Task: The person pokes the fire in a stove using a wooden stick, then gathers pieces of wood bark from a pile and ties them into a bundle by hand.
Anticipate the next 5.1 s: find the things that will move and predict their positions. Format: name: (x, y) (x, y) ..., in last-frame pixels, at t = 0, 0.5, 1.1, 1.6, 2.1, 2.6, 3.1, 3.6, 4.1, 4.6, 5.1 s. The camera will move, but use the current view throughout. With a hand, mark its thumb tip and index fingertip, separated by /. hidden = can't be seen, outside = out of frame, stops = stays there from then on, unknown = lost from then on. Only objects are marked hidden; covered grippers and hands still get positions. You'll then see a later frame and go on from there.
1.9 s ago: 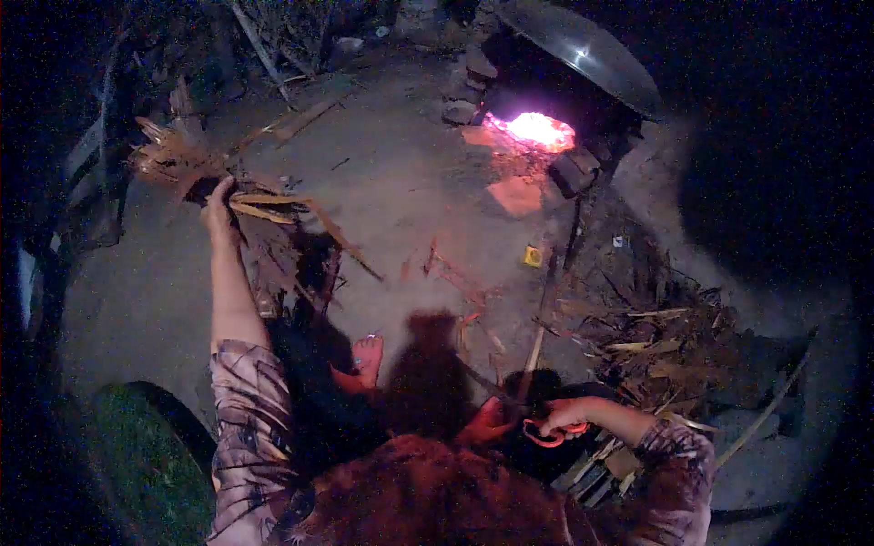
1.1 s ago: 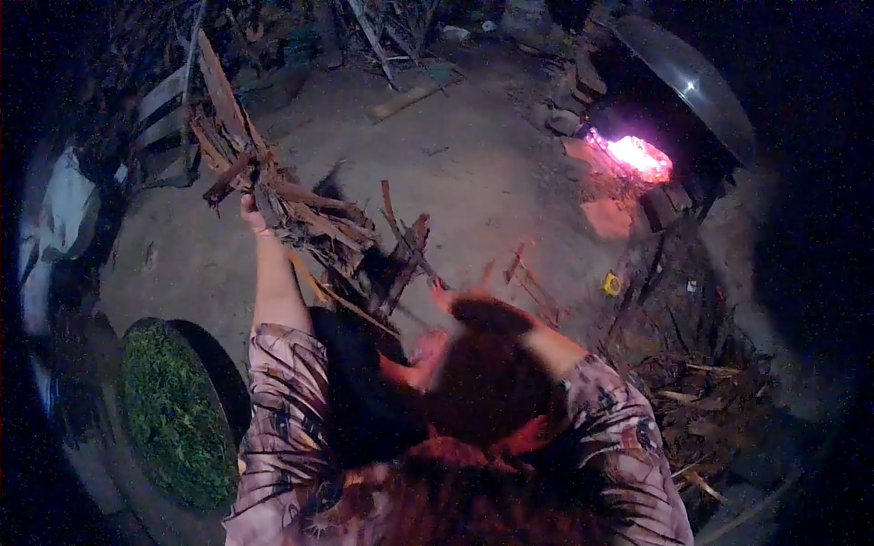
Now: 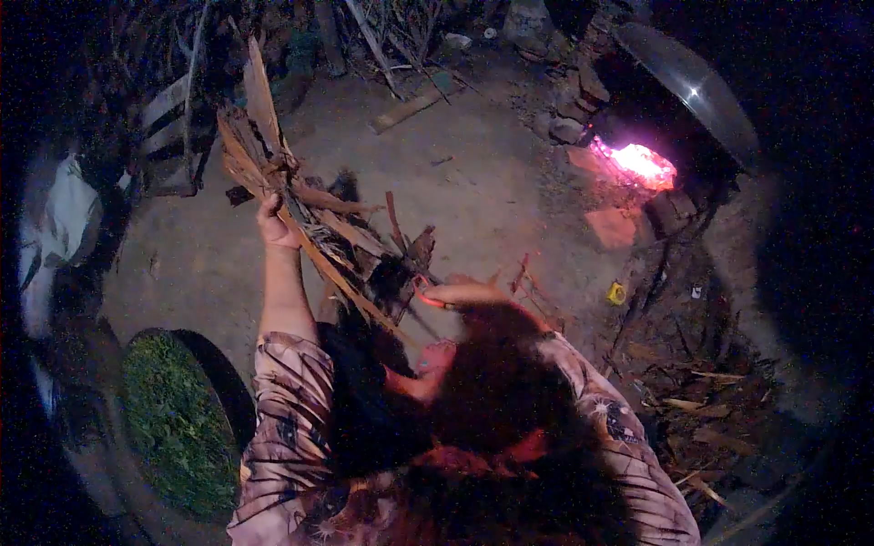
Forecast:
bundle of bark strips: (295, 201) (339, 194) (388, 173) (420, 188) (455, 202) (473, 214) (476, 215) (487, 225) (518, 243) (512, 242) (529, 227)
metal tongs with red handles: (412, 276) (496, 277) (538, 350) (588, 391) (584, 416) (583, 401) (589, 396) (575, 412) (592, 417) (582, 392) (594, 399)
left hand: (273, 197)/(286, 175) (325, 184)/(338, 178) (369, 172)/(393, 160) (417, 183)/(426, 180) (442, 202)/(455, 195) (465, 222)/(479, 217) (472, 223)/(484, 221) (479, 236)/(485, 233) (507, 240)/(499, 227) (497, 242)/(497, 245) (497, 235)/(512, 229)
right hand: (435, 292)/(435, 304) (557, 320)/(529, 332) (589, 433)/(560, 412) (650, 486)/(606, 494) (635, 496)/(619, 505) (626, 525)/(634, 483) (647, 522)/(646, 487) outside/(621, 503) (599, 520)/(612, 480) (607, 510)/(616, 474) (621, 514)/(621, 487)

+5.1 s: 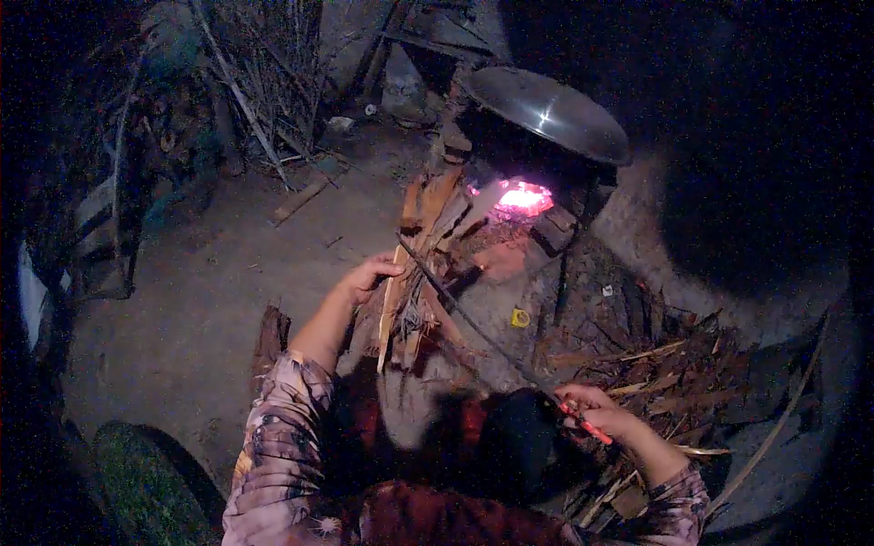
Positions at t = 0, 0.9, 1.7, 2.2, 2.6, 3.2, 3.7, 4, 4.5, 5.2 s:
bundle of bark strips: (419, 262) (403, 250) (497, 225) (504, 201) (502, 189) (507, 192) (511, 186) hidden hidden hidden
metal tongs with red handles: (500, 349) (494, 333) (547, 255) (537, 220) (511, 213) (513, 197) (507, 218) (520, 197) (508, 214) (524, 205)
left hand: (400, 272)/(409, 268) (388, 257)/(396, 247) (374, 299)/(364, 263) (362, 282)/(358, 261) (355, 295)/(352, 283) (361, 294)/(354, 290) (360, 292)/(356, 284) (366, 289)/(361, 282) (362, 288)/(355, 283) (356, 289)/(347, 285)
right hand: (570, 420)/(559, 405) (579, 392)/(558, 373) (583, 277)/(581, 279) (555, 231)/(559, 235) (516, 225)/(520, 231) (506, 195)/(506, 202) (512, 221)/(510, 229) (516, 200)/(514, 208) (517, 213)/(512, 222) (524, 200)/(517, 207)

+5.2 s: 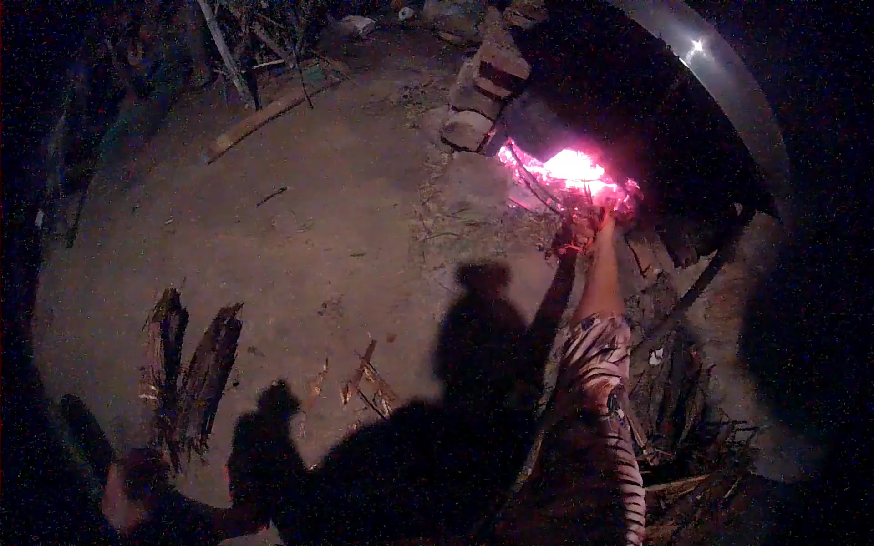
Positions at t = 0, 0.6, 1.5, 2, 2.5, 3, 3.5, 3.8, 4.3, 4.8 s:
metal tongs with red handles: (590, 212) (540, 301) outside outside (374, 509) (480, 495) (481, 488) (485, 498) (477, 473) (485, 474)
left hand: (163, 494)/(157, 471) (169, 484)/(172, 458) outside (159, 468)/(162, 441) (160, 399)/(165, 379) (167, 428)/(168, 399) (159, 429)/(162, 401) (165, 427)/(169, 401) (158, 423)/(163, 397) (168, 435)/(173, 412)
right hand: (592, 204)/(575, 211) (558, 322)/(547, 331) outside unknown

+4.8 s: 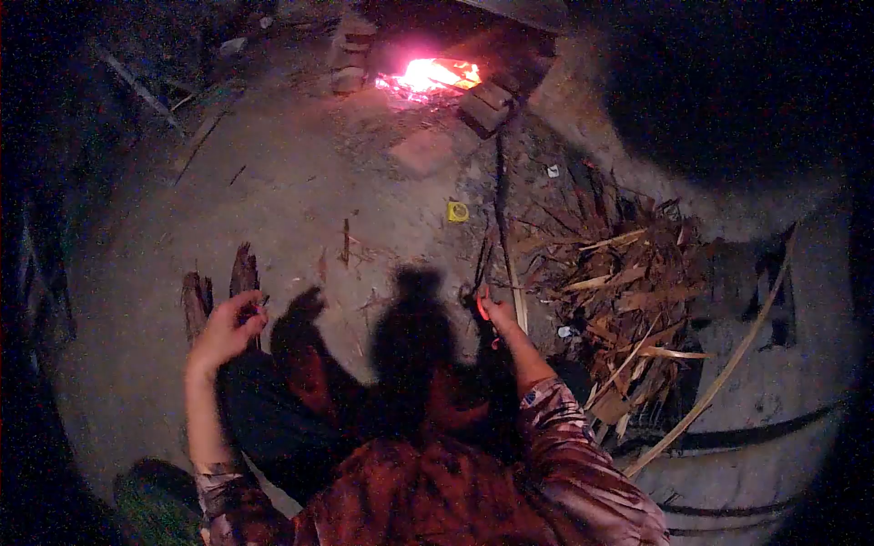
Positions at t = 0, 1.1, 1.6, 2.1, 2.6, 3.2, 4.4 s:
metal tongs with red handles: (482, 270) (472, 368) (454, 287) (464, 296) (446, 275) (366, 306) (372, 318)
small bunch of bark scraps and twigs: (358, 253) (358, 253) (368, 270) (333, 296) (333, 296) (325, 289) (332, 277)
left hand: (261, 320)/(259, 298) (251, 321)/(248, 297) (239, 324)/(237, 300) (243, 335)/(240, 311) (238, 348)/(234, 323) (238, 340)/(235, 316) (241, 339)/(236, 314)
right hand: (480, 298)/(484, 312) (487, 362)/(495, 373) (481, 280)/(489, 291) (527, 303)/(484, 288) (474, 269)/(463, 285) (380, 328)/(379, 343) (379, 364)/(376, 373)

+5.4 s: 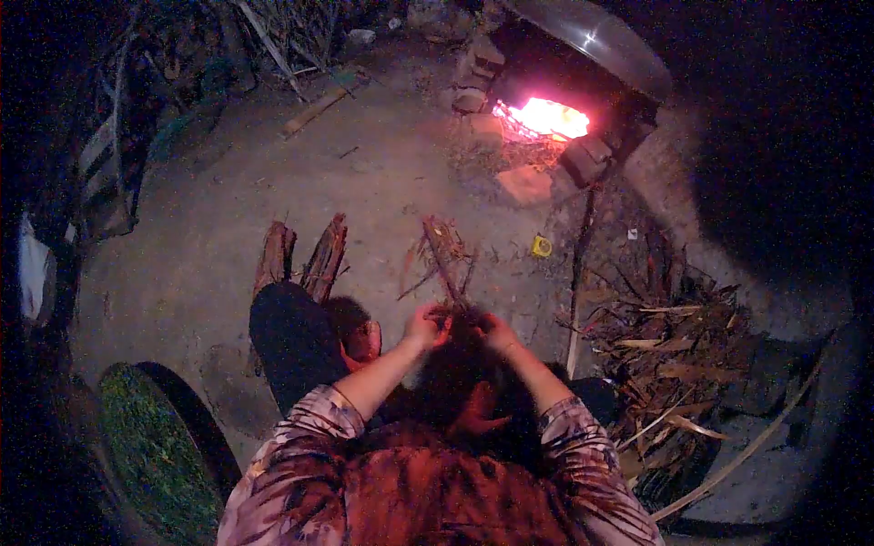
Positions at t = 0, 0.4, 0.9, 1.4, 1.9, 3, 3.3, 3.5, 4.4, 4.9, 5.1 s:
metal tongs with red handles: (453, 289) (452, 303) (461, 305) (467, 304) (469, 306) (493, 303) (529, 301) (556, 265) (589, 332) (542, 408) (539, 436)
long wooden stick with a charred end: (579, 284) (579, 284) (579, 284) (579, 284) (579, 284) (579, 284) (579, 284) (579, 284) (579, 284) (579, 284) (651, 345)
small bunch of bark scraps and twigs: (440, 246) (440, 246) (440, 246) (444, 249) (448, 253) (479, 267) (511, 246) (532, 203) hidden hidden hidden
left hand: (439, 308)/(446, 304) (430, 321)/(438, 317) (445, 325)/(458, 329) (462, 328)/(475, 327) (473, 328)/(476, 326) (431, 323)/(406, 277) (424, 316)/(398, 267) (445, 322)/(427, 272) (578, 375)/(582, 337) (522, 405)/(525, 380) (527, 420)/(525, 394)
right hand: (472, 325)/(474, 316) (477, 330)/(475, 317) (495, 333)/(489, 330) (480, 334)/(483, 335) (470, 348)/(475, 350) (520, 346)/(524, 354) (565, 339)/(561, 336) (597, 290)/(591, 289) (637, 327)/(625, 337) (642, 443)/(631, 435) (659, 394)/(656, 391)

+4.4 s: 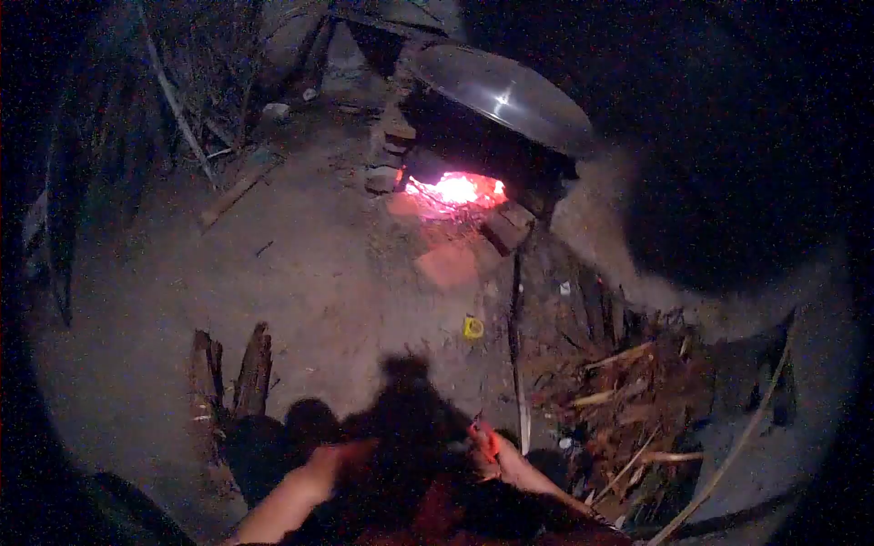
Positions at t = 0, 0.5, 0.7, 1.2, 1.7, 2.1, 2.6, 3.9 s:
metal tongs with red handles: (462, 426) (389, 499) (389, 524) (389, 524) (363, 508) (368, 527) (366, 545) hidden
long wooden stick with a charred end: (516, 358) (516, 358) (498, 390) (493, 392) (495, 388) (495, 391) (533, 407) (480, 243)
left hand: (359, 482)/(372, 447) (339, 495)/(345, 474) (349, 508)/(349, 485) (320, 499)/(321, 475) (354, 511)/(344, 502) (361, 535)/(356, 534) outside/(359, 529) (306, 492)/(307, 487)
right hand: (488, 432)/(472, 442) outside/(456, 545) (554, 490)/(553, 485) (510, 522)/(506, 524) (509, 526)/(504, 527) (513, 545)/outside (569, 536)/(557, 534) (427, 351)/(425, 357)

